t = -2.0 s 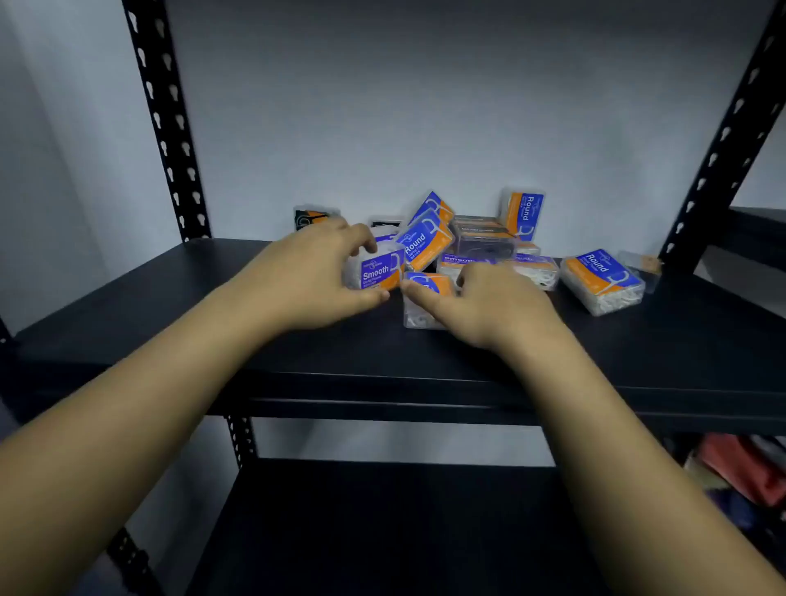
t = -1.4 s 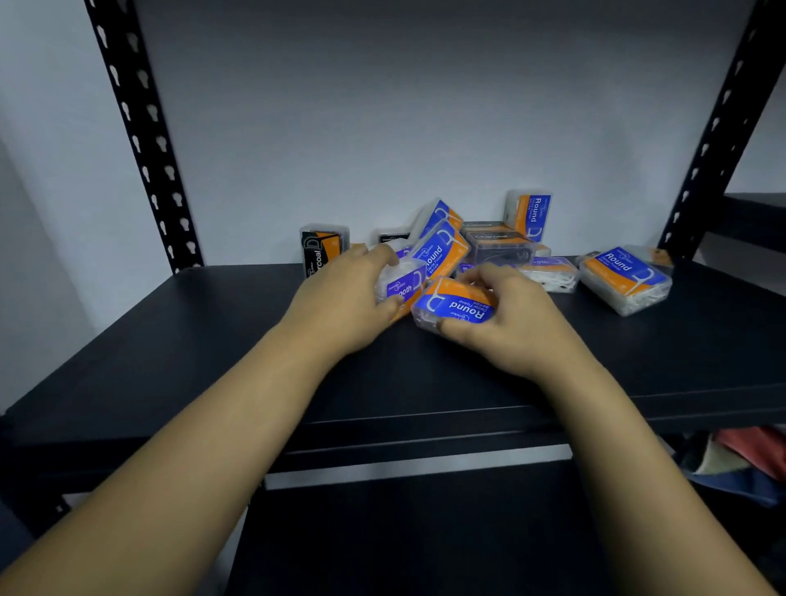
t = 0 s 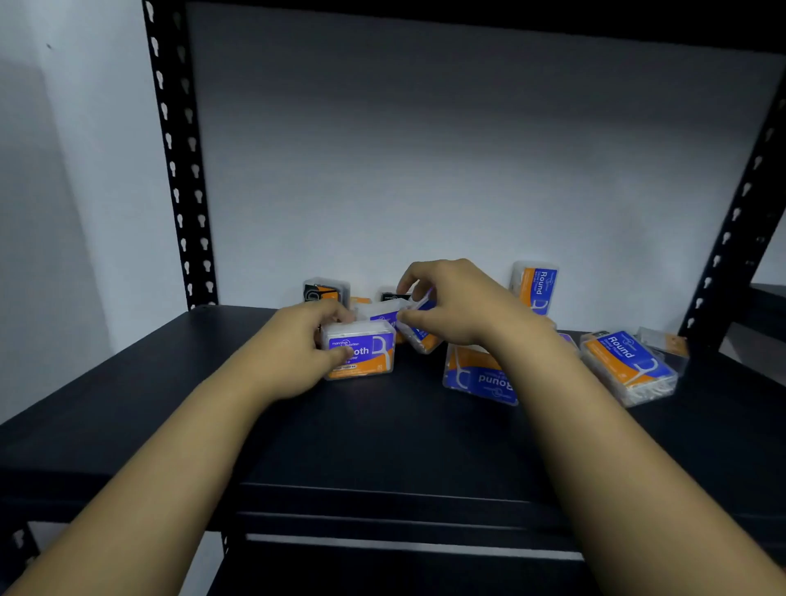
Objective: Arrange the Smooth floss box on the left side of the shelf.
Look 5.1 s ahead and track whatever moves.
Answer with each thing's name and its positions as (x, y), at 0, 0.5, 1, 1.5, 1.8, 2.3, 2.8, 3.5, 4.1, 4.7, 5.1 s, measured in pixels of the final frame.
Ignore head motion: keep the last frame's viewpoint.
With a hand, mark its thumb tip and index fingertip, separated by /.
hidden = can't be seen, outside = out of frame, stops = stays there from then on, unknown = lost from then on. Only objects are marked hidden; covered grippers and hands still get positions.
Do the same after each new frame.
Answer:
purple Smooth floss box: (360, 349) (330, 347) (322, 350) (283, 348) (230, 345) (175, 378) (161, 393) (154, 395) (148, 396) (162, 397) (162, 397)
purple Smooth floss box: (382, 315) (382, 315) (363, 322) (358, 308) (320, 328) (251, 388) (253, 395) stops
blue Round floss box: (420, 326) (419, 338) (422, 355) stops
left hand: (350, 350)/(353, 322) (333, 348)/(333, 320) (324, 348)/(333, 325) (291, 344)/(293, 327) (232, 329)/(242, 318) (168, 369)/(198, 349) (146, 369)/(184, 354) (141, 373)/(174, 356) (138, 374)/(170, 352) (221, 360)/(210, 322) (356, 375)/(351, 342)
right hand: (400, 313)/(397, 291) (396, 315)/(372, 290) (369, 318)/(358, 294) (364, 306)/(355, 275) (330, 325)/(309, 291) (259, 384)/(243, 343) (240, 399)/(235, 350) (228, 400)/(226, 358) (227, 406)/(224, 349) (313, 391)/(323, 350) (439, 388)/(432, 351)

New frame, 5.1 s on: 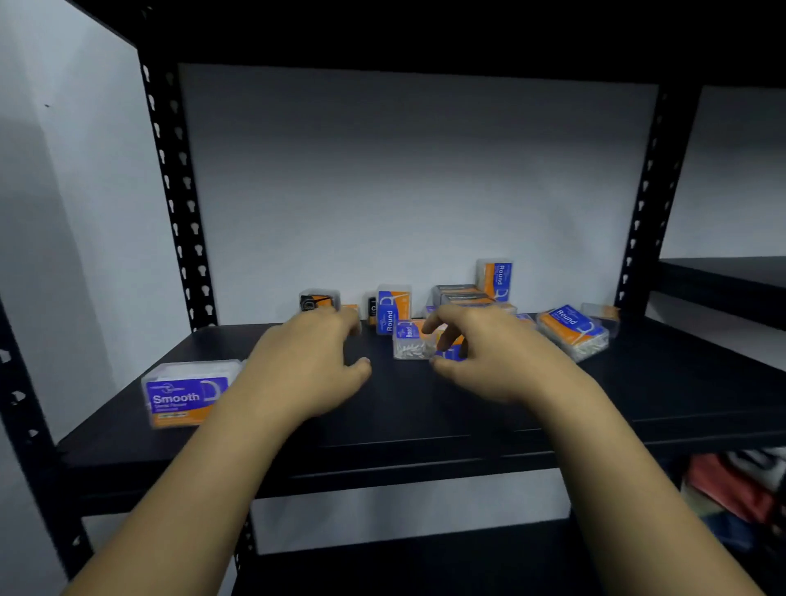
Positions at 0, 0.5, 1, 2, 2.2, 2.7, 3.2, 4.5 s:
purple Smooth floss box: hidden hidden (482, 321) (465, 331) (466, 333) (462, 327) (461, 326) (462, 292)
purple Smooth floss box: (512, 328) (512, 328) (512, 328) (514, 326) (512, 327) (510, 325) (515, 317) (524, 286)
left hand: (370, 354)/(360, 330) (448, 337)/(444, 315) (482, 304)/(472, 292) (467, 336)/(451, 319) (457, 337)/(456, 322) (459, 347)/(452, 317) (465, 350)/(452, 318) (460, 294)/(462, 269)
right hand: (434, 356)/(424, 330) (519, 341)/(510, 319) (526, 304)/(516, 288) (515, 334)/(514, 310) (513, 338)/(514, 314) (510, 343)/(510, 311) (511, 346)/(508, 296) (520, 272)/(504, 268)

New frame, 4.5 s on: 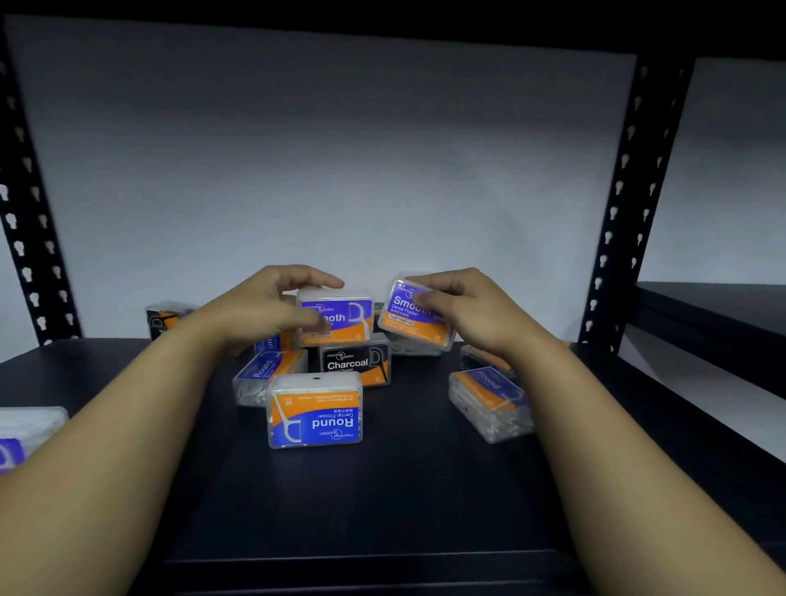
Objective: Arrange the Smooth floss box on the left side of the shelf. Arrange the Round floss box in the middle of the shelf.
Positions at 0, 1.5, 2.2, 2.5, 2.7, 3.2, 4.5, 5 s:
purple Smooth floss box: (335, 317) (11, 333) outside outside outside outside hidden outside
purple Smooth floss box: (418, 313) (129, 395) (97, 457) (94, 458) (81, 459) (73, 461) (84, 458) (109, 455)
left hand: (330, 320)/(342, 287) outside/(13, 292) outside outside outside outside outside outside/(15, 339)
right hand: (419, 294)/(404, 287) (74, 348)/(118, 351) (35, 379)/(97, 412) (20, 403)/(77, 422) (26, 383)/(51, 402) outside (25, 405)/(60, 434) (115, 331)/(150, 303)

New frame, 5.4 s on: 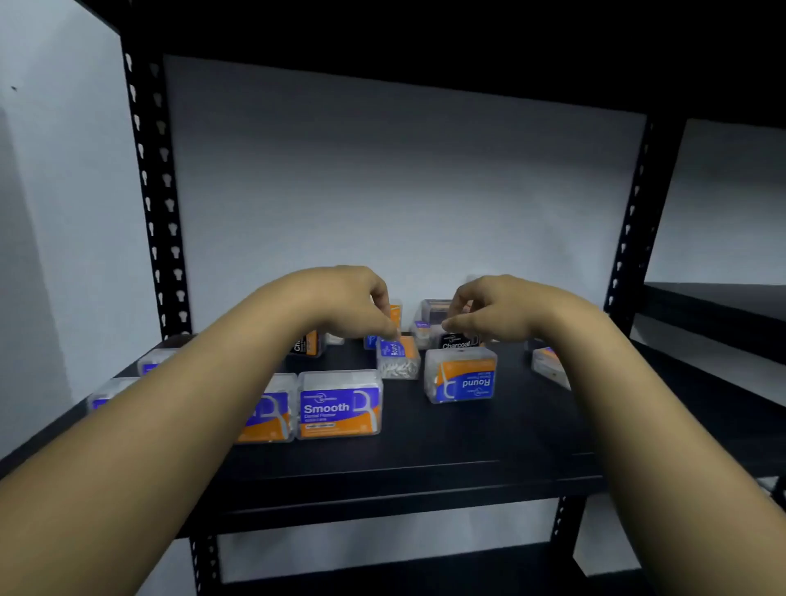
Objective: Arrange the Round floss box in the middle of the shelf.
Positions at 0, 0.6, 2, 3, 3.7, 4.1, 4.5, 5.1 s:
blue Round floss box: (461, 374) (466, 373) (499, 375) stops
black Charcoal floss box: (458, 338) (464, 341) (493, 339) stops
blue Round floss box: (489, 298) (489, 298) (489, 298) (489, 298) (489, 298) (489, 298) (489, 298) (509, 301)
left hand: (400, 333)/(387, 323) (461, 377)/(441, 348) (441, 316)/(436, 314) (462, 327)/(451, 325) (466, 332)/(450, 324) (465, 331)/(450, 324) (461, 330)/(445, 324) (459, 332)/(443, 325)
right hand: (443, 323)/(453, 323) (473, 331)/(461, 318) (482, 303)/(477, 295) (509, 309)/(493, 301) (512, 328)/(497, 319) (480, 325)/(497, 318) (489, 326)/(498, 314) (516, 321)/(514, 328)

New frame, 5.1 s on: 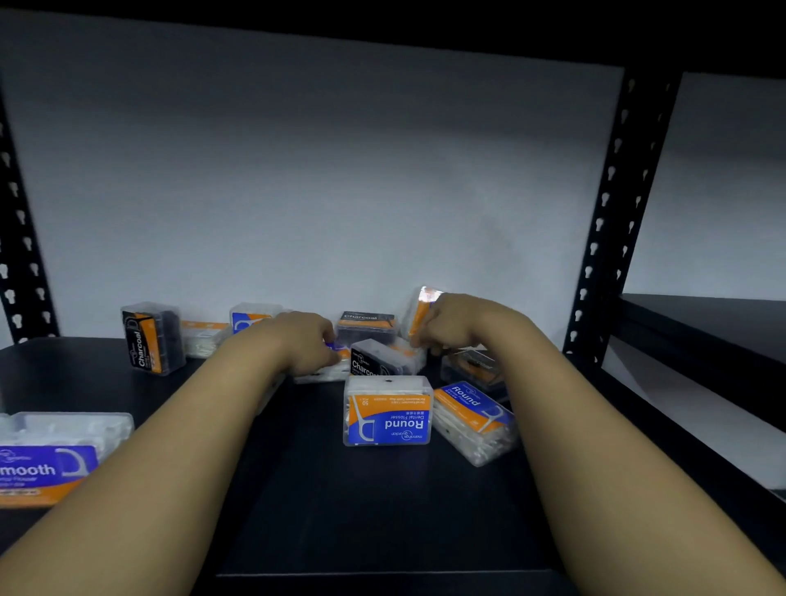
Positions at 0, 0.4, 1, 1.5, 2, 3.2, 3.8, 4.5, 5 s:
purple Smooth floss box: (325, 364) (326, 363) (326, 363) (327, 362) (325, 366) (236, 284) outside outside outside
purple Smooth floss box: hidden (413, 351) (423, 338) (420, 345) (426, 356) (363, 290) (150, 284) (86, 349) (82, 378)
blue Round floss box: (422, 313) (438, 324) (460, 339) stops
left hand: (340, 351)/(332, 340) (339, 354)/(331, 338) (339, 372)/(323, 341) (336, 381)/(337, 330) (356, 348)/(349, 332) (280, 216)/(277, 252) outside/(62, 236) (13, 322)/(59, 303) (46, 356)/(85, 335)
right hand: (424, 340)/(427, 348) (407, 368)/(433, 359) (384, 318)/(424, 316) (394, 323)/(410, 312) (405, 350)/(406, 335) (339, 250)/(331, 248) (108, 242)/(160, 255) (74, 320)/(92, 310) (70, 358)/(84, 342)

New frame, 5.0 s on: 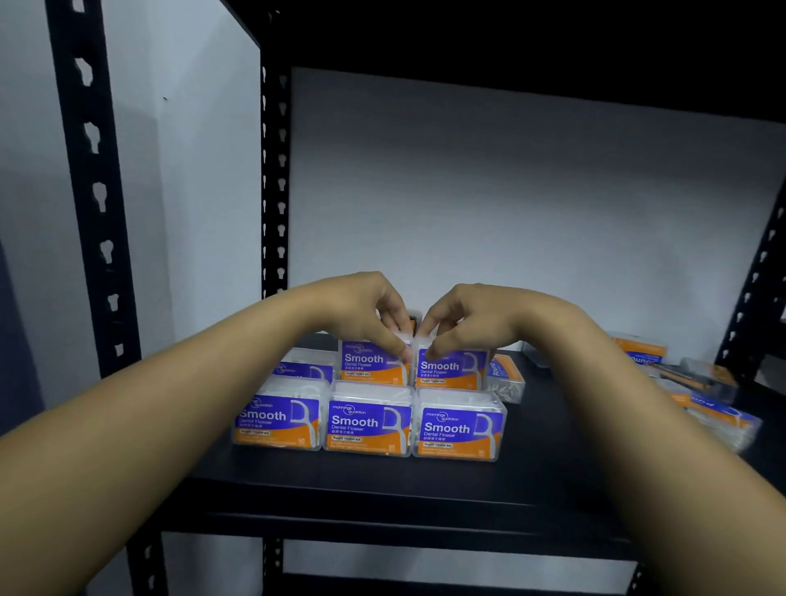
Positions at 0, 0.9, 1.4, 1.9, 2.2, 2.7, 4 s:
purple Smooth floss box: (279, 414) (279, 414) (279, 414) (279, 414) (279, 414) (267, 435) (237, 459)
purple Smooth floss box: (368, 420) (368, 420) (368, 420) (368, 420) (368, 420) (359, 426) (334, 445)
purple Smooth floss box: (459, 426) (459, 426) (459, 426) (459, 426) (459, 426) (447, 438) (432, 464)
purple Smooth floss box: (373, 360) (370, 371) (370, 371) (372, 378) (371, 378) (356, 383) (335, 395)
purple Smooth floss box: (451, 365) (445, 375) (427, 385) hidden hidden hidden hidden
left hand: (410, 347)/(410, 332) (355, 339)/(358, 324) (356, 343)/(346, 357) (361, 351)/(332, 381) (360, 359)/(330, 390) (344, 364)/(328, 382) (314, 375)/(308, 391)
right hand: (425, 349)/(418, 337) (411, 342)/(409, 329) (387, 352)/(391, 368) (382, 359)/(400, 386) (386, 357)/(395, 382) (374, 370)/(387, 391) (351, 385)/(362, 405)

